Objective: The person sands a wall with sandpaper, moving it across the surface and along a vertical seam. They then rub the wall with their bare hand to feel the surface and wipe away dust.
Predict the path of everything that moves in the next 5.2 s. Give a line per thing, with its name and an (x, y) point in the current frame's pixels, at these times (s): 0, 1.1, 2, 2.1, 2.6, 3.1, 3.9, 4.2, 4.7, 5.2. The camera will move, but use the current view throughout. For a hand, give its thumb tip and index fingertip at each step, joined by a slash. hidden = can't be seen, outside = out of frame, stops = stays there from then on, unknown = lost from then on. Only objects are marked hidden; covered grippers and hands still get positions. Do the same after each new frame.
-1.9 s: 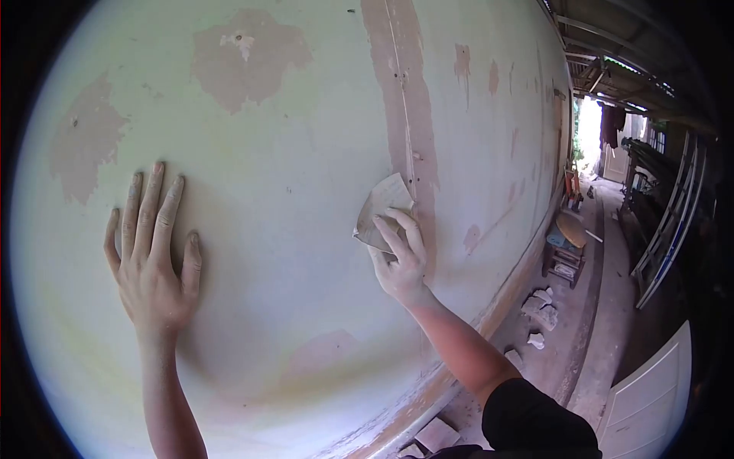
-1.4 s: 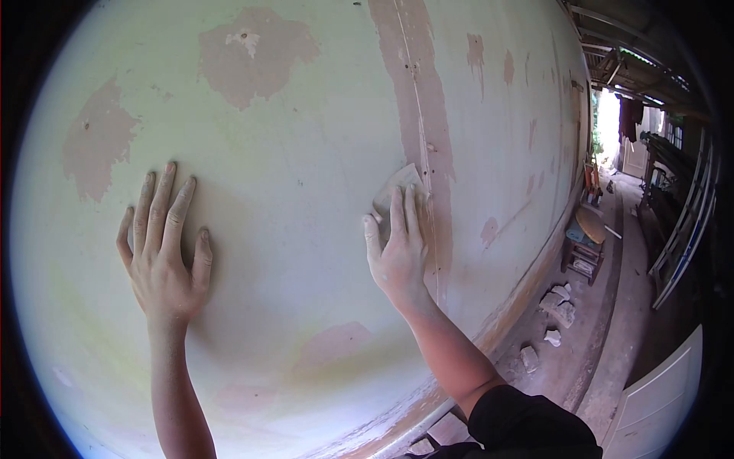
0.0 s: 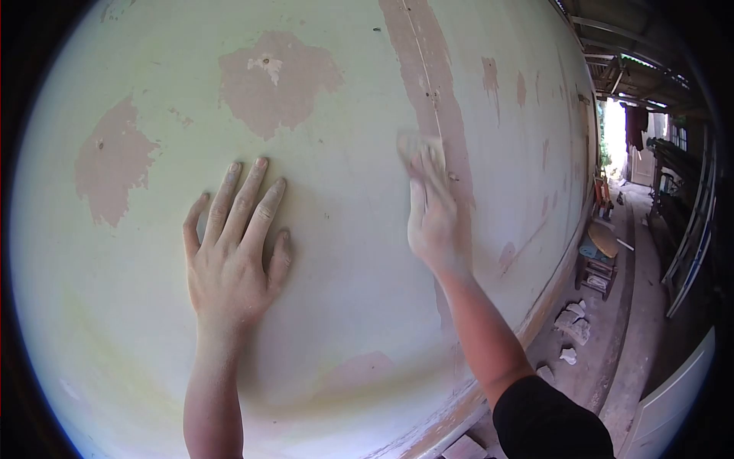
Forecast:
folded pale sandpaper sheet: (421, 160) (425, 140) (428, 264) (426, 233) (425, 243) (421, 151) (418, 157) (414, 150) (369, 186) (363, 181)
right hand: (414, 182)/(416, 157) (422, 165)/(420, 143) (411, 282)/(417, 256) (412, 250)/(418, 223) (416, 256)/(417, 231) (416, 180)/(415, 152) (391, 213)/(413, 148) (397, 188)/(417, 133) (357, 244)/(349, 203) (358, 213)/(340, 180)

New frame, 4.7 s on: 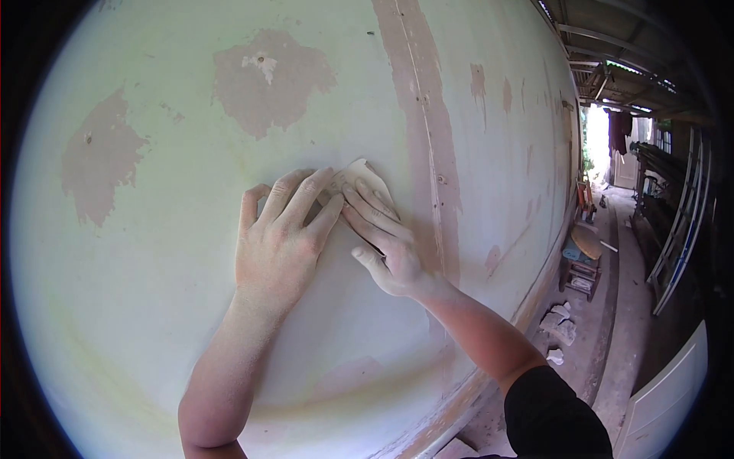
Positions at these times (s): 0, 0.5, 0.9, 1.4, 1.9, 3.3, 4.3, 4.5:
folded pale sandpaper sheet: (360, 189) (354, 184) (396, 85) (400, 139) (391, 168) (383, 41) (402, 142) (395, 132)
left hand: (316, 223)/(333, 197) (312, 220)/(323, 190) (305, 213)/(311, 166) (316, 206)/(322, 159) (317, 223)/(329, 135) (319, 195)/(327, 156) (322, 235)/(326, 202) (328, 233)/(331, 203)
right hand: (347, 248)/(339, 206) (348, 216)/(331, 182) (396, 102)/(401, 82) (402, 162)/(402, 131) (393, 196)/(393, 163) (381, 57)/(381, 41) (406, 172)/(399, 144) (394, 157)/(390, 131)

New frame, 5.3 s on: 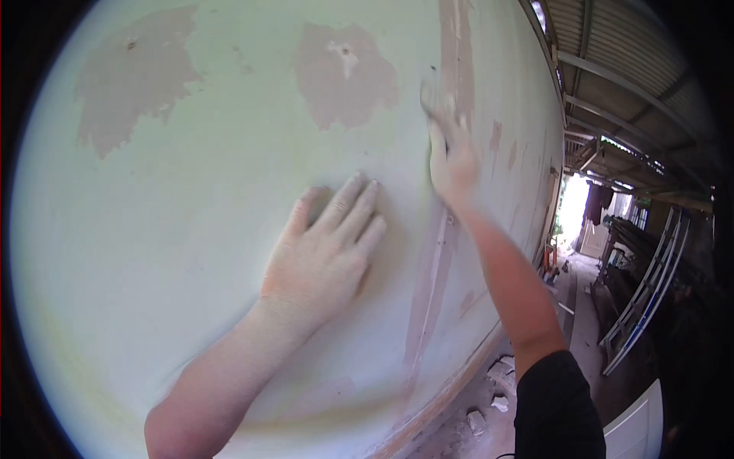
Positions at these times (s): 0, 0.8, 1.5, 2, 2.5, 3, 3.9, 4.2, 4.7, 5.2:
folded pale sandpaper sheet: (438, 103) (447, 101) (420, 132) (445, 124) (442, 99) (452, 120) (362, 188) (447, 91) (448, 95) (455, 99)
left hand: (354, 249)/(365, 226) (345, 254)/(359, 229) (275, 216)/(288, 160) (271, 194)/(275, 141) (284, 195)/(290, 146) (297, 220)/(307, 172) (274, 152)/(309, 92) (269, 156)/(299, 100) (273, 167)/(292, 117) (266, 162)/(285, 119)
right hand: (430, 127)/(440, 107) (437, 123)/(443, 124) (406, 147)/(415, 115) (432, 129)/(426, 108) (432, 123)/(433, 94) (442, 135)/(440, 114) (367, 221)/(351, 201) (436, 124)/(431, 100) (430, 121)/(432, 92) (442, 125)/(440, 100)

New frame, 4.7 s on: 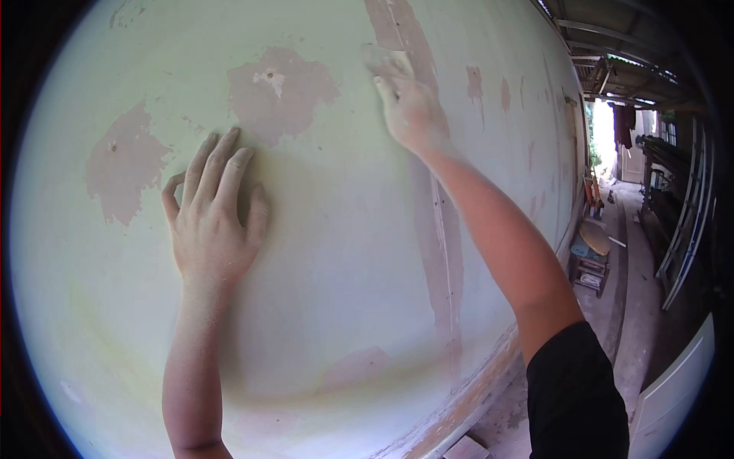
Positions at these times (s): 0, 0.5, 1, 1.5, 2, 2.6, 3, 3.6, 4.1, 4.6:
folded pale sandpaper sheet: (388, 67) (401, 65) (392, 99) (365, 199) (343, 196) (370, 272) (376, 81) (356, 74) (385, 224) (372, 240)
left hand: (244, 190)/(243, 151) (237, 188)/(238, 155) (233, 187)/(231, 152) (198, 196)/(192, 163) (194, 216)/(198, 163) (218, 227)/(219, 185) (239, 242)/(245, 204) (248, 256)/(253, 215) (256, 268)/(260, 235) (252, 273)/(252, 248)
right hand: (381, 96)/(373, 70) (398, 94)/(388, 72) (395, 126)/(385, 104) (381, 218)/(358, 209) (354, 219)/(330, 208) (377, 290)/(357, 277) (367, 96)/(365, 77) (328, 103)/(328, 65) (365, 261)/(356, 224) (363, 283)/(348, 252)

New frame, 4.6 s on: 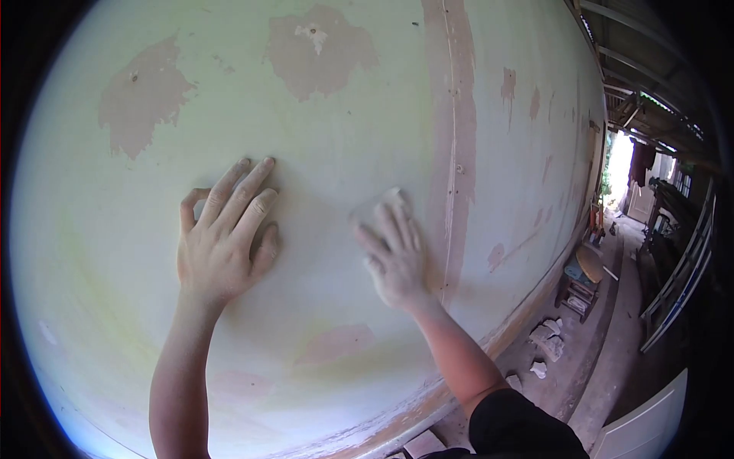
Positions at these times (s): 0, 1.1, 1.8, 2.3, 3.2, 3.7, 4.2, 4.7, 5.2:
folded pale sandpaper sheet: (382, 216) (453, 254) (401, 271) (401, 255) (335, 298) (384, 253) (345, 282) (353, 286) (377, 249)
left hand: (256, 227)/(261, 201) (281, 321)/(249, 293) (281, 344)/(259, 320) (281, 349)/(261, 327) stops
right hand: (365, 257)/(356, 223) (433, 265)/(444, 240) (370, 296)/(384, 264) (373, 274)/(385, 241) (314, 328)/(316, 291) (364, 281)/(369, 251) (330, 312)/(329, 283) (344, 307)/(344, 282) (352, 275)/(358, 243)

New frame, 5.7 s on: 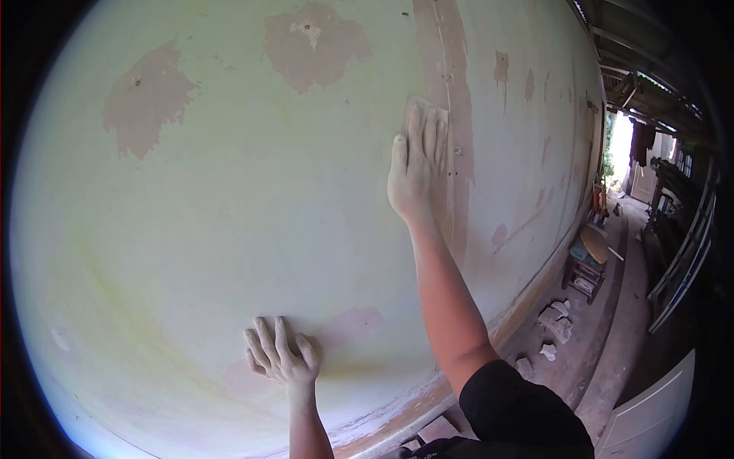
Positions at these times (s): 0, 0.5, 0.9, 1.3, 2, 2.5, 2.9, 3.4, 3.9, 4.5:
folded pale sandpaper sheet: (428, 130) (403, 183) (384, 280) (409, 128) (395, 184) (409, 167) (405, 234) (407, 279) (416, 226) (408, 156)
left hand: (294, 335)/(275, 317) (295, 337)/(277, 320) (294, 337)/(276, 320) (293, 338)/(274, 322) (293, 338)/(273, 322) (294, 337)/(275, 323) (299, 336)/(274, 319) (299, 336)/(277, 321) (314, 300)/(289, 274) (307, 300)/(279, 274)
right hand: (395, 140)/(417, 107) (374, 209)/(391, 169) (361, 306)/(363, 276) (387, 155)/(399, 119) (380, 213)/(386, 184) (393, 195)/(398, 171) (389, 252)/(393, 230) (395, 290)/(399, 270) (404, 250)/(408, 225) (403, 178)/(403, 157)

